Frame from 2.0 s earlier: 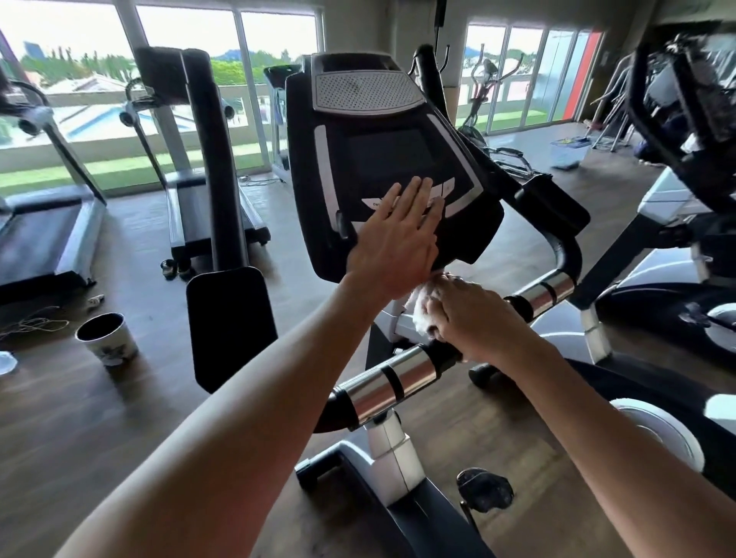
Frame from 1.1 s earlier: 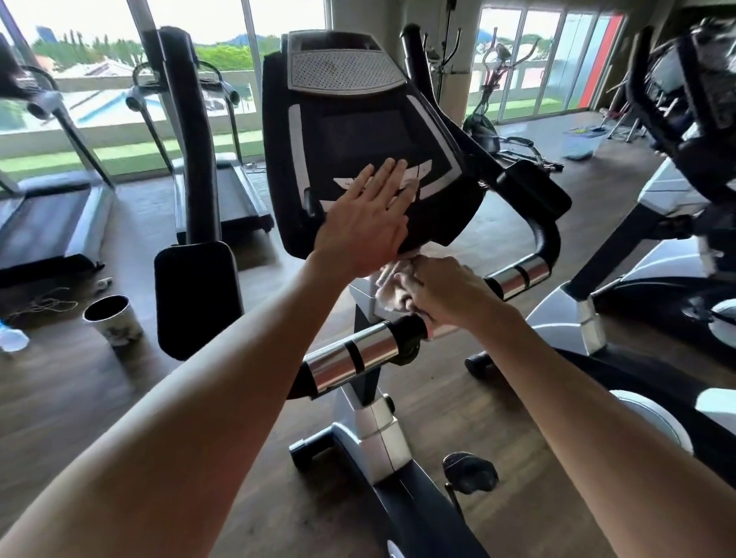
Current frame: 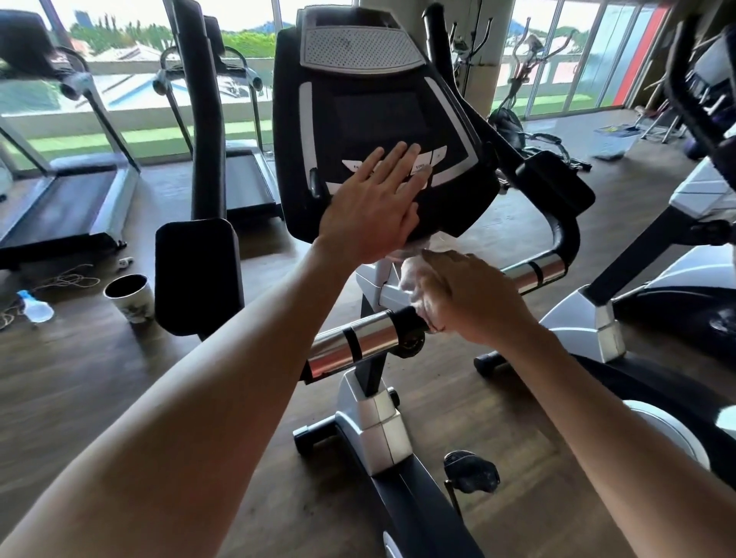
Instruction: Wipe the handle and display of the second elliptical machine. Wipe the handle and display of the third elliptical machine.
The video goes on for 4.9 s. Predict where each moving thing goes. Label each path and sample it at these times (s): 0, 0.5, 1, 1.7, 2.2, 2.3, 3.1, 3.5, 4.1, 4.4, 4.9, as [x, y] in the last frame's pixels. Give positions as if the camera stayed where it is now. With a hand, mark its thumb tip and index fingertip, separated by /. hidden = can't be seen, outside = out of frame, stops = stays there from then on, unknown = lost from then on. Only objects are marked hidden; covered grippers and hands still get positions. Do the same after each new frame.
pale pink-white cleaning cloth: [421, 282] [438, 271] [424, 286] [398, 292] [395, 288] [390, 288] [429, 276] [168, 270] outside [12, 166] [118, 122]
left hand: [413, 202]/[421, 161] [411, 200]/[421, 158] [415, 199]/[423, 157] [414, 201]/[423, 158] [414, 200]/[423, 156] [414, 198]/[422, 156] [398, 226]/[410, 185] [102, 249]/[123, 231] outside outside/[15, 196] [108, 141]/[116, 139]
right hand: [421, 272]/[414, 271] [442, 268]/[442, 242] [424, 295]/[422, 262] [399, 301]/[392, 283] [394, 290]/[391, 269] [390, 291]/[388, 276] [417, 274]/[425, 259] [132, 259]/[153, 251] outside [5, 169]/outside [108, 122]/[112, 123]

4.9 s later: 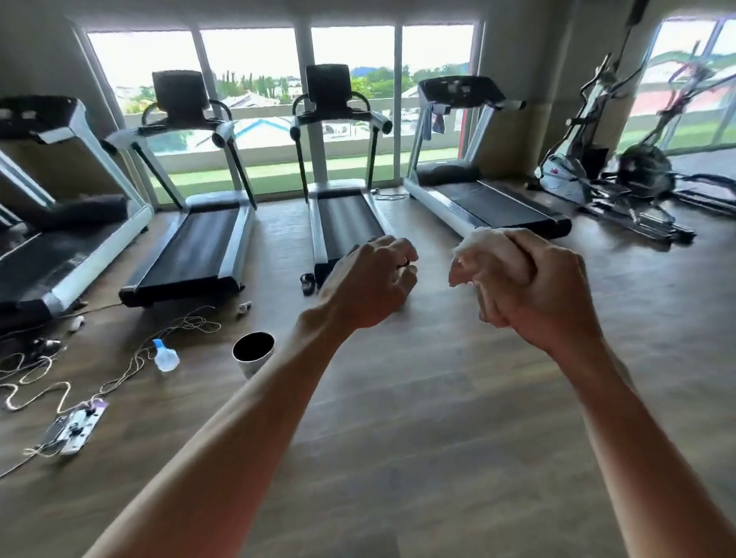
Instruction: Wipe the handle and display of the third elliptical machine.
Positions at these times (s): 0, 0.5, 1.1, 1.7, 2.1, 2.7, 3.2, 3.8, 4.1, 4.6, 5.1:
pale pink-white cleaning cloth: [492, 255] [553, 202] [692, 175] outside outside hidden hidden hidden hidden hidden outside
left hand: [411, 265]/[413, 257] [501, 201]/[504, 204] [653, 182]/[659, 183] outside outside unknown
right hand: [471, 255]/[475, 256] [545, 199]/[550, 194] [690, 171]/[689, 172] outside outside unknown

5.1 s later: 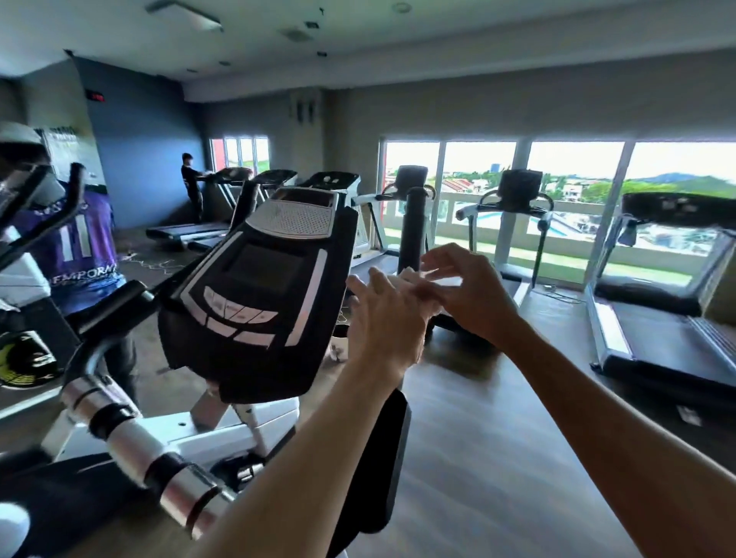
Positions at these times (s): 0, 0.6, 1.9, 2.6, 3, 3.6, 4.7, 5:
pale pink-white cleaning cloth: [412, 290] [416, 230] [424, 238] [420, 297] [414, 334] [415, 331] [381, 393] [355, 447]
left hand: [408, 289]/[373, 270] [437, 230]/[388, 213] [438, 243]/[395, 216] [427, 300]/[400, 287] [428, 326]/[404, 318] [422, 315]/[418, 318] [410, 377]/[353, 365] [387, 430]/[337, 411]
right hand: [414, 279]/[423, 264] [450, 210]/[415, 191] [452, 228]/[424, 185] [445, 287]/[396, 265] [452, 308]/[399, 276] [439, 313]/[405, 281] [402, 376]/[389, 324] [401, 380]/[392, 329]

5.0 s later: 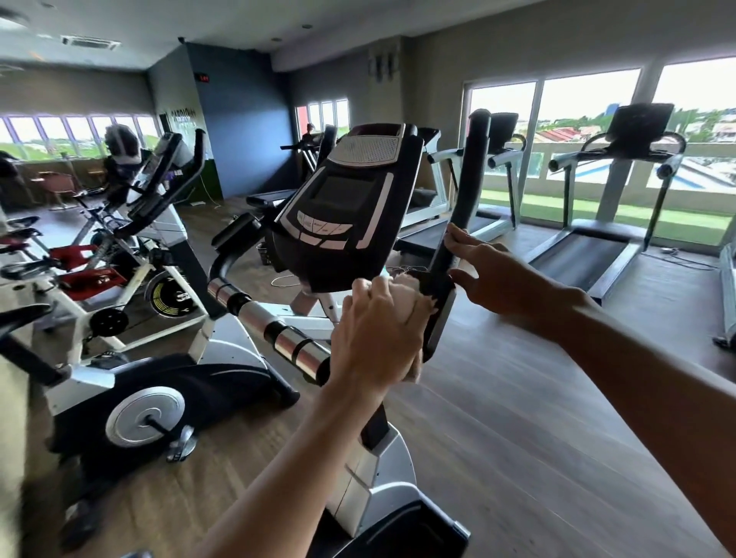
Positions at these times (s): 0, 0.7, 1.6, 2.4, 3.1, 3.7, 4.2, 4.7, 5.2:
pale pink-white cleaning cloth: [406, 308] [366, 372] [332, 350] [286, 364] [353, 383] [286, 319] [277, 306] [294, 304] [296, 306]
left hand: [431, 293]/[394, 286] [364, 338]/[358, 342] [327, 338]/[324, 349] [355, 352]/[340, 378] [356, 363]/[345, 363] [284, 299]/[291, 313] [277, 297]/[281, 310] [291, 297]/[285, 311] [291, 300]/[292, 304]
right hand: [450, 275]/[446, 235] [388, 290]/[389, 261] [385, 302]/[397, 267] [386, 298]/[399, 269] [390, 299]/[400, 270] [279, 334]/[310, 332] [276, 339]/[307, 332] [264, 328]/[298, 335] [260, 330]/[296, 336]

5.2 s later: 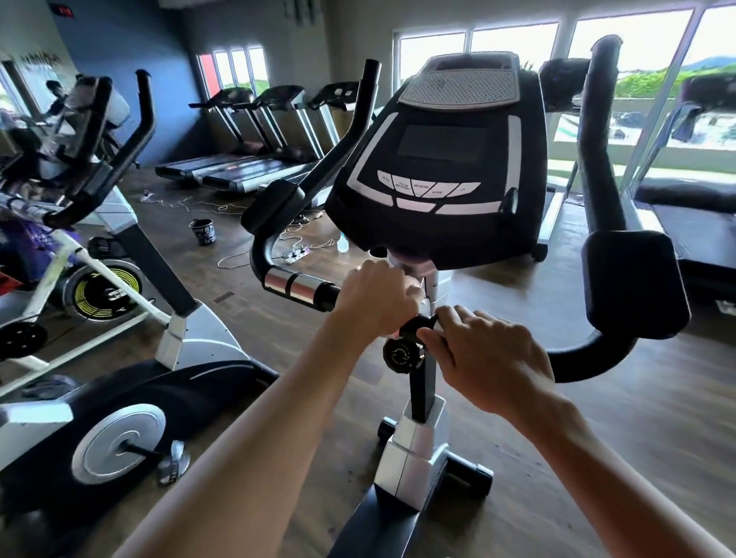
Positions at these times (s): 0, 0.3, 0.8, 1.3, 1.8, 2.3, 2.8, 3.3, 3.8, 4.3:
pale pink-white cleaning cloth: [412, 290] [383, 288] [395, 298] [394, 301] [470, 337] [483, 334] [497, 332] [571, 357] outside hidden
left hand: [412, 283]/[398, 287] [384, 279]/[376, 282] [396, 296]/[387, 290] [400, 300]/[387, 292] [489, 330]/[474, 318] [500, 312]/[480, 324] [511, 313]/[489, 323] [615, 367]/[592, 317] outside unknown
right hand: [423, 327]/[443, 327] [422, 327]/[443, 329] [418, 324]/[439, 321] [419, 325]/[442, 323] [573, 311]/[595, 257] [576, 313]/[593, 259] [582, 321]/[592, 260] [651, 327]/[603, 327] outside unknown

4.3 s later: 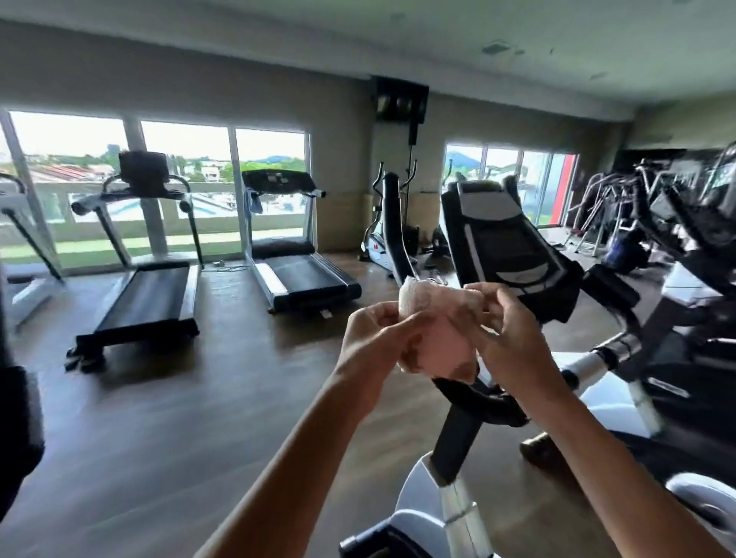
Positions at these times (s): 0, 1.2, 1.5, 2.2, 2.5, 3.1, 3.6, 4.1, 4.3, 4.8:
pale pink-white cleaning cloth: [438, 329] [382, 224] [380, 204] [386, 198] [387, 212] [376, 219] [378, 221] [387, 247] [383, 248] [400, 286]
left hand: [434, 320]/[424, 322] [383, 203]/[370, 206] [392, 167]/[389, 188] [387, 155]/[403, 175] [391, 157]/[404, 184] [390, 160]/[404, 172] [387, 162]/[397, 173] [393, 165]/[397, 165] [393, 174]/[394, 160] [395, 202]/[391, 165]
right hand: [454, 304]/[459, 293] [373, 237]/[400, 210] [368, 196]/[407, 181] [377, 204]/[402, 182] [375, 211]/[402, 189] [370, 192]/[403, 182] [369, 194]/[402, 177] [380, 235]/[401, 218] [377, 228]/[402, 206] [388, 269]/[404, 253]

